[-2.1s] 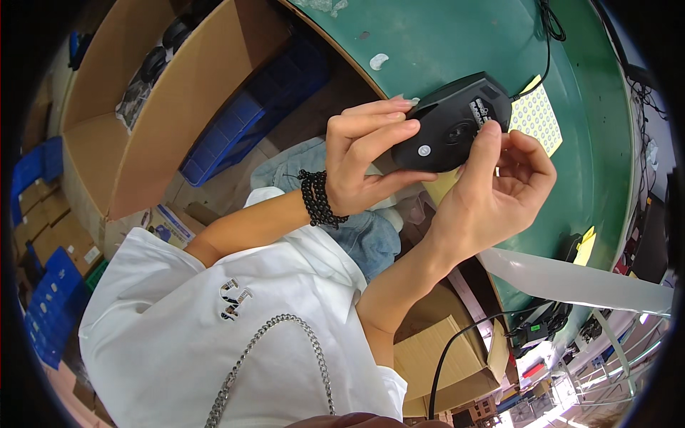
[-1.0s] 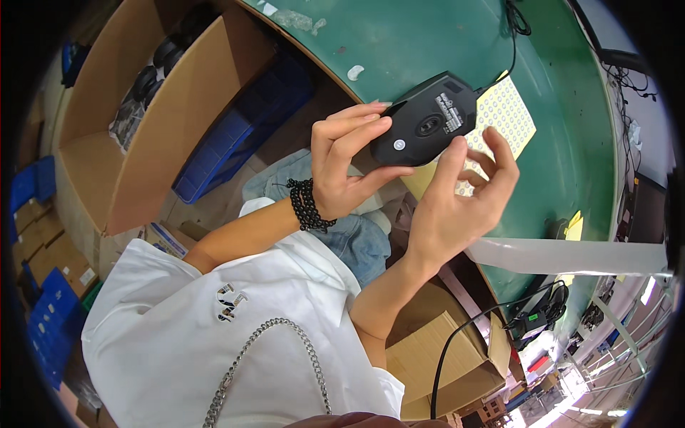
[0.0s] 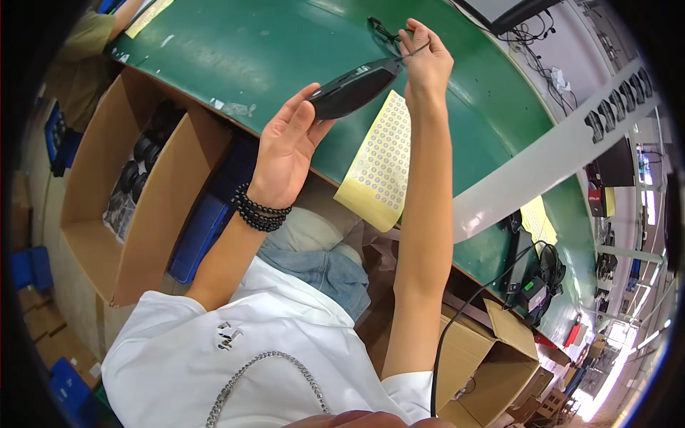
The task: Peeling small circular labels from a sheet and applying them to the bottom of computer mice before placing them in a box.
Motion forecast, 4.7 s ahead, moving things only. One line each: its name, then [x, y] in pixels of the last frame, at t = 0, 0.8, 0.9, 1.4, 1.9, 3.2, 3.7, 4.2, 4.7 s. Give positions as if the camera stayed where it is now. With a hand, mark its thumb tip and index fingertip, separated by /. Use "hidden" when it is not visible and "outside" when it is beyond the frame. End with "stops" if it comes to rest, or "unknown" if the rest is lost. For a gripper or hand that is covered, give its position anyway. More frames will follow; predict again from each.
black wired mouse: [351, 90] [406, 426] outside [457, 394] [454, 397] hidden hidden hidden hidden
long white strip of black labels: [551, 158] [551, 158] [551, 158] [551, 158] [551, 158] [551, 158] [551, 158] [555, 220] [526, 198]
left hand: [305, 105]/[320, 87] [309, 340]/[324, 335] [318, 328]/[330, 325] [318, 243]/[324, 245] [328, 238]/[329, 238] [330, 230]/[328, 233] [328, 228]/[327, 232] [325, 227]/[324, 231] unknown
right hand: [409, 38]/[416, 28] outside/[413, 414] outside/[455, 422] [475, 398]/[472, 402] [461, 398]/[461, 407] outside/[400, 424] [496, 202]/[521, 202] [402, 257]/[407, 257] [376, 229]/[381, 234]

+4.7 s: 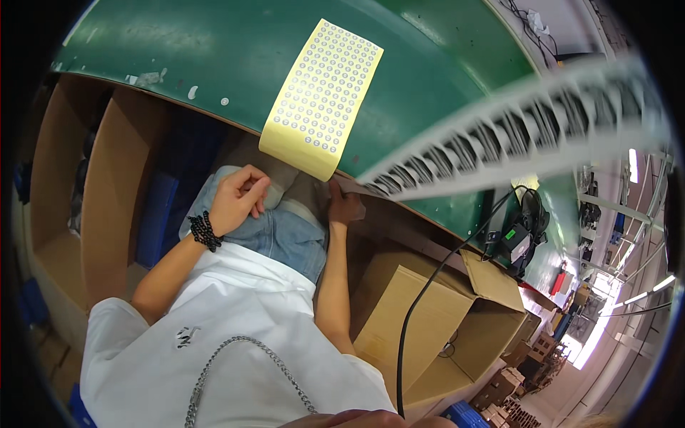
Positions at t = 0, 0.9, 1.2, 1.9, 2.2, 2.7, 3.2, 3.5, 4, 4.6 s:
long white strip of black labels: [503, 139] [475, 124] [471, 80] [469, 92] stops
yellow sheet of round stickers: [323, 98] [323, 98] [323, 98] [310, 100] [315, 96] [307, 92] [300, 85] [297, 85] [309, 89] [301, 83]
right hand: [334, 180]/[342, 184] [326, 199]/[336, 187] [332, 202]/[344, 189] [361, 216]/[365, 209] [341, 220]/[345, 212] [304, 158]/[309, 136] [302, 154]/[304, 139] [303, 157]/[303, 142] [311, 159]/[310, 148] [308, 158]/[307, 154]

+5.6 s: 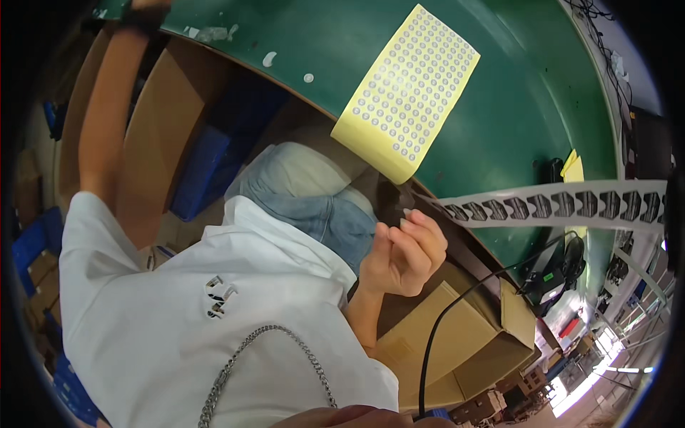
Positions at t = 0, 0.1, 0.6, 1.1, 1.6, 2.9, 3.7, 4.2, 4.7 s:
black wired mouse: hidden hidden [367, 136] [365, 126] [367, 127] [368, 127] [372, 123] hidden hidden
long white strip of black labels: [551, 205] [551, 205] [551, 205] [551, 205] [551, 205] [551, 205] [541, 210] [534, 237] [544, 213]
small round sticker: [407, 212] [411, 222] [394, 200] [376, 177] [356, 154] [353, 150] [349, 145] hidden hidden
right hand: [375, 220]/[393, 232] [380, 229]/[397, 243] [381, 211]/[395, 216] [371, 181]/[375, 173] [360, 170]/[357, 159] [357, 163]/[360, 149] [446, 214]/[473, 217] [435, 225]/[453, 235] [434, 226]/[443, 238]

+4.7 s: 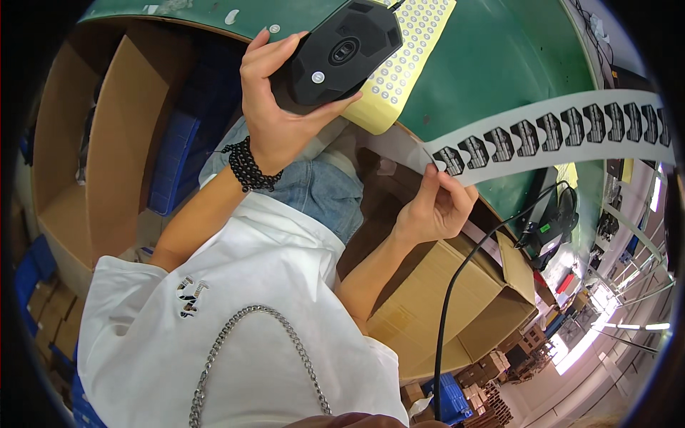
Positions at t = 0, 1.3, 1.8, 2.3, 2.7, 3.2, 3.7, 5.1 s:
black wired mouse: hidden [350, 57] [350, 58] [350, 58] [349, 58] [350, 57] [349, 57] outside
long white strip of black labels: [548, 132] [582, 125] stops
black printed label: [427, 156] [375, 40] [368, 37] [370, 37] [366, 34] [364, 32] [367, 31] hidden
right hand: [425, 167]/[437, 177] [378, 55]/[439, 31] [374, 47]/[432, 21] [375, 46]/[430, 22] [371, 42]/[422, 19] [368, 36]/[410, 15] [366, 35]/[400, 15] [377, 77]/[442, 46]

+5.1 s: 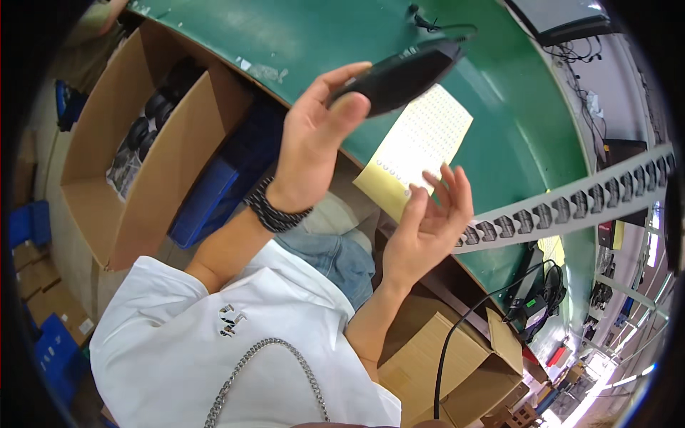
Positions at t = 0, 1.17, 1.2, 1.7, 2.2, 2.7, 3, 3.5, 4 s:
black wired mouse: [398, 78] [474, 402] [476, 394] hidden hidden hidden hidden hidden hidden
long white strip of black labels: [567, 208] [567, 208] [567, 208] [567, 208] [567, 208] [567, 208] [567, 208] [548, 203] [547, 205]
left hand: [364, 110]/[364, 70] [345, 302]/[348, 304] [348, 300]/[350, 301] [343, 271]/[346, 270] [344, 266]/[346, 265] [348, 271]/[348, 272] [348, 268]/[342, 270] stops
right hand: [413, 189]/[458, 170] [465, 418]/[463, 405] [473, 405]/[470, 393] [472, 334]/[462, 332] [462, 359]/[453, 357] [473, 392]/[470, 385] [395, 315]/[404, 303] [446, 240]/[462, 236] [447, 243]/[455, 243]

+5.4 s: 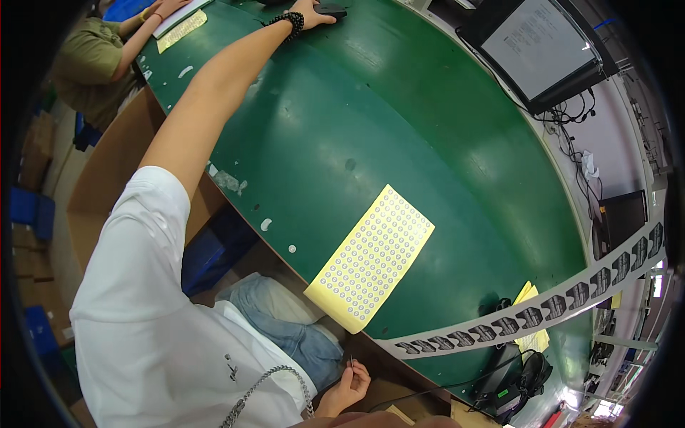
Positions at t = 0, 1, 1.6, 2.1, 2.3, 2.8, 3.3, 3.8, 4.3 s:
black wired mouse: [327, 12] [333, 291] [335, 291] [335, 288] [336, 289] [336, 289] [337, 288] [302, 278] [311, 280]
black printed label: [351, 358] [328, 304] [321, 298] [317, 294] [318, 295] [314, 296] [315, 296] [291, 284] [304, 285]
left hand: [348, 24]/[334, 3] [344, 314]/[320, 271] [350, 315]/[322, 272] [350, 311]/[321, 270] [351, 311]/[322, 271] [350, 312]/[321, 271] [351, 312]/[322, 272] [316, 299]/[283, 258] [317, 298]/[292, 260]
right hand: [345, 370]/[352, 372] [354, 306]/[382, 308] [352, 299]/[381, 303] [350, 296]/[379, 301] [350, 296]/[379, 301] [348, 295]/[374, 300] [346, 291]/[368, 291] [356, 321]/[364, 313] [357, 315]/[362, 304]

